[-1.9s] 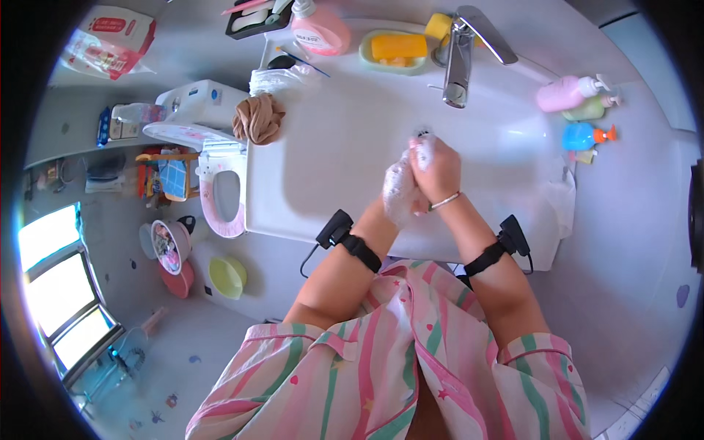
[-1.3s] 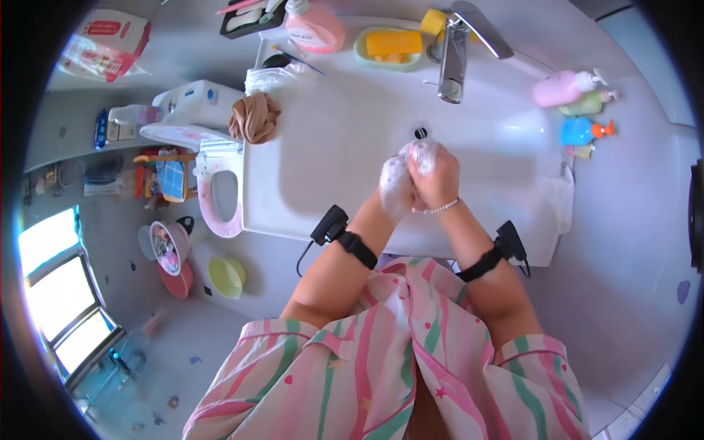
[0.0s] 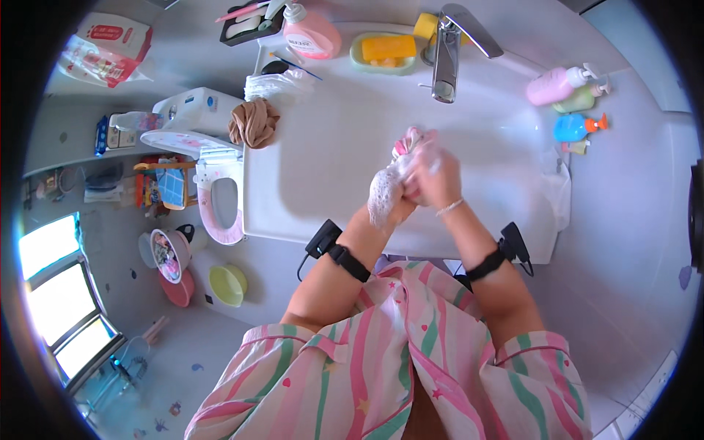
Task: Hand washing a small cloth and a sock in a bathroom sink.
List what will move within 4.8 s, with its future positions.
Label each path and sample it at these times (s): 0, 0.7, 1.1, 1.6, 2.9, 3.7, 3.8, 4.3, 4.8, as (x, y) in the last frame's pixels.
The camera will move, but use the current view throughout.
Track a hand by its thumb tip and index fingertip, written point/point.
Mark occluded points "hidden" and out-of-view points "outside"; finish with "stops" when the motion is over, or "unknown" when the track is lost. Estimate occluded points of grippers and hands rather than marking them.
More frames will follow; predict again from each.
pink and green striped cloth: (409, 154) (391, 155) (402, 165) (401, 156) (465, 184) (434, 152) (435, 153) (427, 150) (425, 147)
left hand: (414, 155)/(425, 143) (402, 150)/(413, 145) (393, 147)/(414, 144) (388, 151)/(394, 149) (458, 214)/(469, 189) (464, 174)/(466, 162) (463, 172)/(466, 162) (452, 170)/(443, 157) (424, 128)/(426, 120)
right hand: (399, 173)/(404, 167) (396, 170)/(399, 162) (409, 157)/(406, 152) (418, 173)/(421, 141) (484, 173)/(469, 153) (419, 138)/(429, 138) (421, 135)/(431, 138) (422, 131)/(428, 139) (454, 127)/(469, 128)

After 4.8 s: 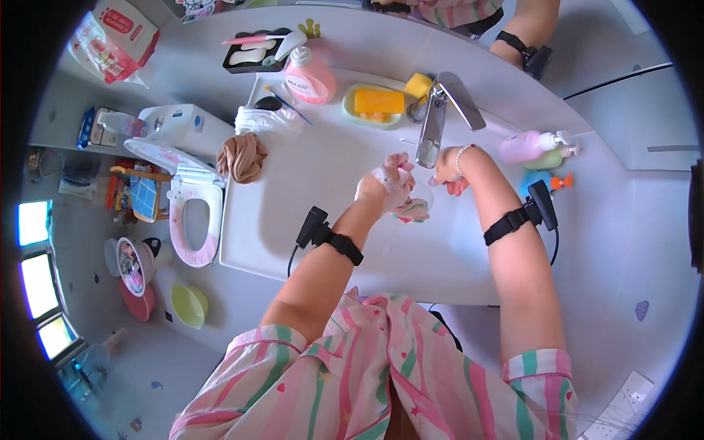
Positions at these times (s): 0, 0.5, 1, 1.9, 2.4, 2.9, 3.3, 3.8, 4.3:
pink and green striped cloth: (407, 198) (419, 195) (420, 195) (418, 199) (394, 216) (418, 201) (402, 204) (393, 216) (389, 197)
left hand: (410, 180)/(412, 173) (437, 169)/(425, 159) (440, 171)/(434, 166) (425, 172)/(421, 164) (405, 160)/(415, 165) (450, 161)/(450, 161) (403, 161)/(411, 163) (408, 199)/(399, 189) (387, 211)/(384, 196)
right hand: (437, 183)/(450, 185) (456, 166)/(461, 169) (459, 161)/(460, 166) (416, 162)/(420, 172) (393, 144)/(397, 158) (436, 177)/(447, 167) (416, 184)/(421, 171) (396, 179)/(400, 163) (412, 151)/(407, 152)

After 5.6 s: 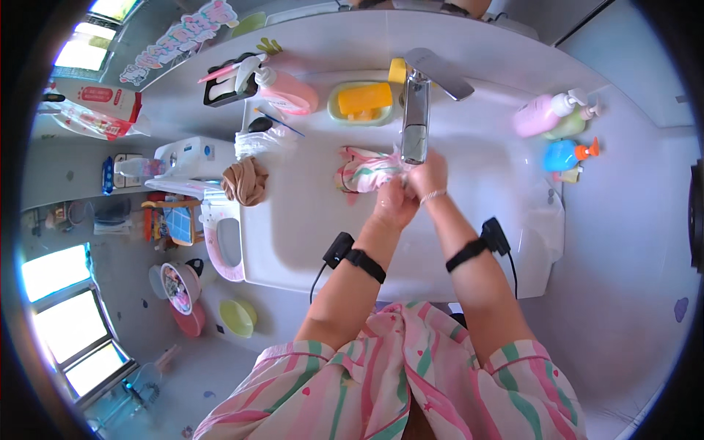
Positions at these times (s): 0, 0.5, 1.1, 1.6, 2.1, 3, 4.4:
pink and green striped cloth: (370, 170) (371, 173) (387, 170) (383, 166) (394, 175) (411, 176) (402, 178)
left hand: (408, 167)/(424, 164) (395, 168)/(407, 161) (370, 161)/(384, 156) (388, 160)/(405, 158) (382, 149)/(407, 147) (397, 165)/(416, 160) (355, 165)/(378, 156)
right hand: (407, 160)/(412, 164) (397, 157)/(402, 158) (416, 158)/(422, 154) (397, 161)/(405, 168) (408, 168)/(418, 168) (417, 158)/(425, 154) (421, 154)/(415, 154)

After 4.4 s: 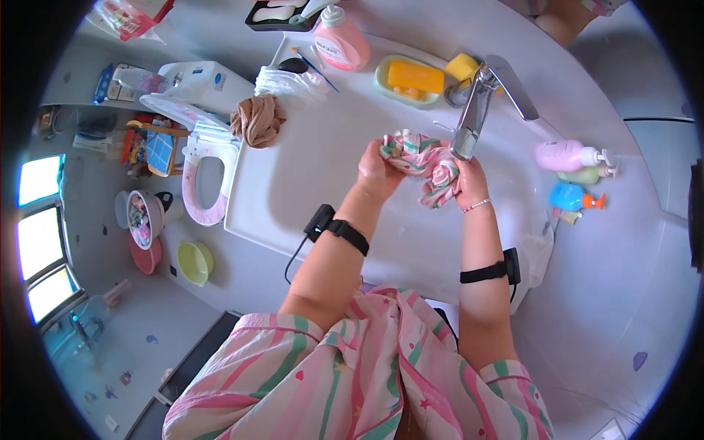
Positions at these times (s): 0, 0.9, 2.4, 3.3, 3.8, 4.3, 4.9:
pink and green striped cloth: (427, 165) (440, 172) (446, 176) (439, 171) (421, 174) (430, 160) (437, 176)
left hand: (385, 135)/(411, 136) (405, 139)/(413, 133) (414, 151)/(418, 140) (405, 138)/(420, 144) (431, 146)/(441, 151) (402, 119)/(418, 117) (410, 144)/(416, 145)
right hand: (454, 150)/(446, 147) (468, 170)/(466, 149) (468, 173)/(472, 167) (462, 168)/(458, 152) (423, 155)/(432, 161) (441, 180)/(448, 156) (459, 165)/(462, 151)

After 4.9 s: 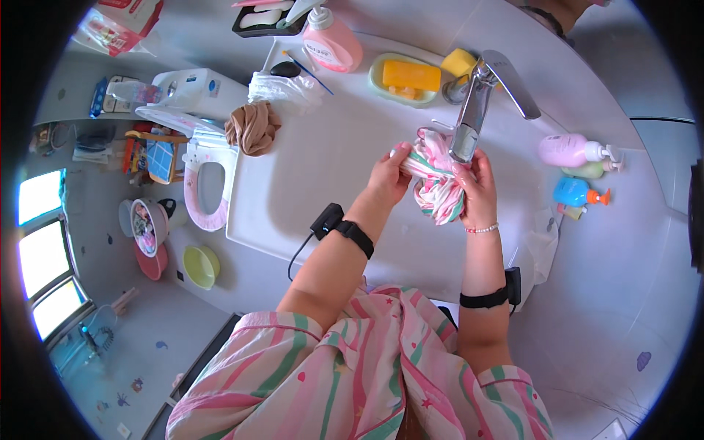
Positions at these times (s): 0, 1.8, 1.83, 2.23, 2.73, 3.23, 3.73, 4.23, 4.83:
pink and green striped cloth: (436, 176) (428, 191) (425, 190) (417, 164) (402, 155) (410, 166) (421, 169) (408, 171) (417, 174)
left hand: (407, 144)/(414, 144) (424, 149)/(436, 159) (419, 150)/(431, 160) (420, 158)/(433, 149) (364, 135)/(394, 120) (395, 145)/(403, 133) (420, 146)/(437, 146) (389, 143)/(403, 148) (417, 184)/(422, 171)
right hand: (457, 165)/(460, 149) (425, 151)/(435, 157) (426, 148)/(435, 155) (428, 143)/(425, 139) (459, 161)/(430, 152) (421, 162)/(417, 153) (411, 161)/(424, 154) (443, 142)/(436, 142) (449, 135)/(438, 128)

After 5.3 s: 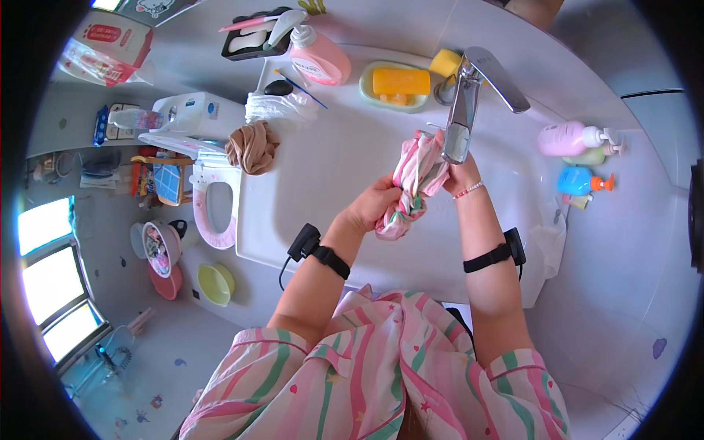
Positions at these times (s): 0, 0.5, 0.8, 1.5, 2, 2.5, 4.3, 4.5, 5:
pink and green striped cloth: (415, 181) (393, 176) (432, 183) (413, 181) (421, 203) (405, 178) (417, 169) (421, 171) (438, 167)
left hand: (409, 190)/(421, 182) (423, 170)/(426, 166) (427, 163)/(435, 164) (401, 140)/(421, 149) (422, 155)/(433, 159) (364, 153)/(401, 154) (413, 152)/(421, 153) (395, 134)/(412, 139) (395, 151)/(397, 143)
right hand: (437, 136)/(427, 132) (389, 181)/(385, 168) (435, 141)/(426, 136) (423, 166)/(429, 145) (413, 146)/(423, 153) (473, 129)/(461, 142) (422, 155)/(427, 149) (444, 165)/(444, 156) (459, 165)/(462, 154)

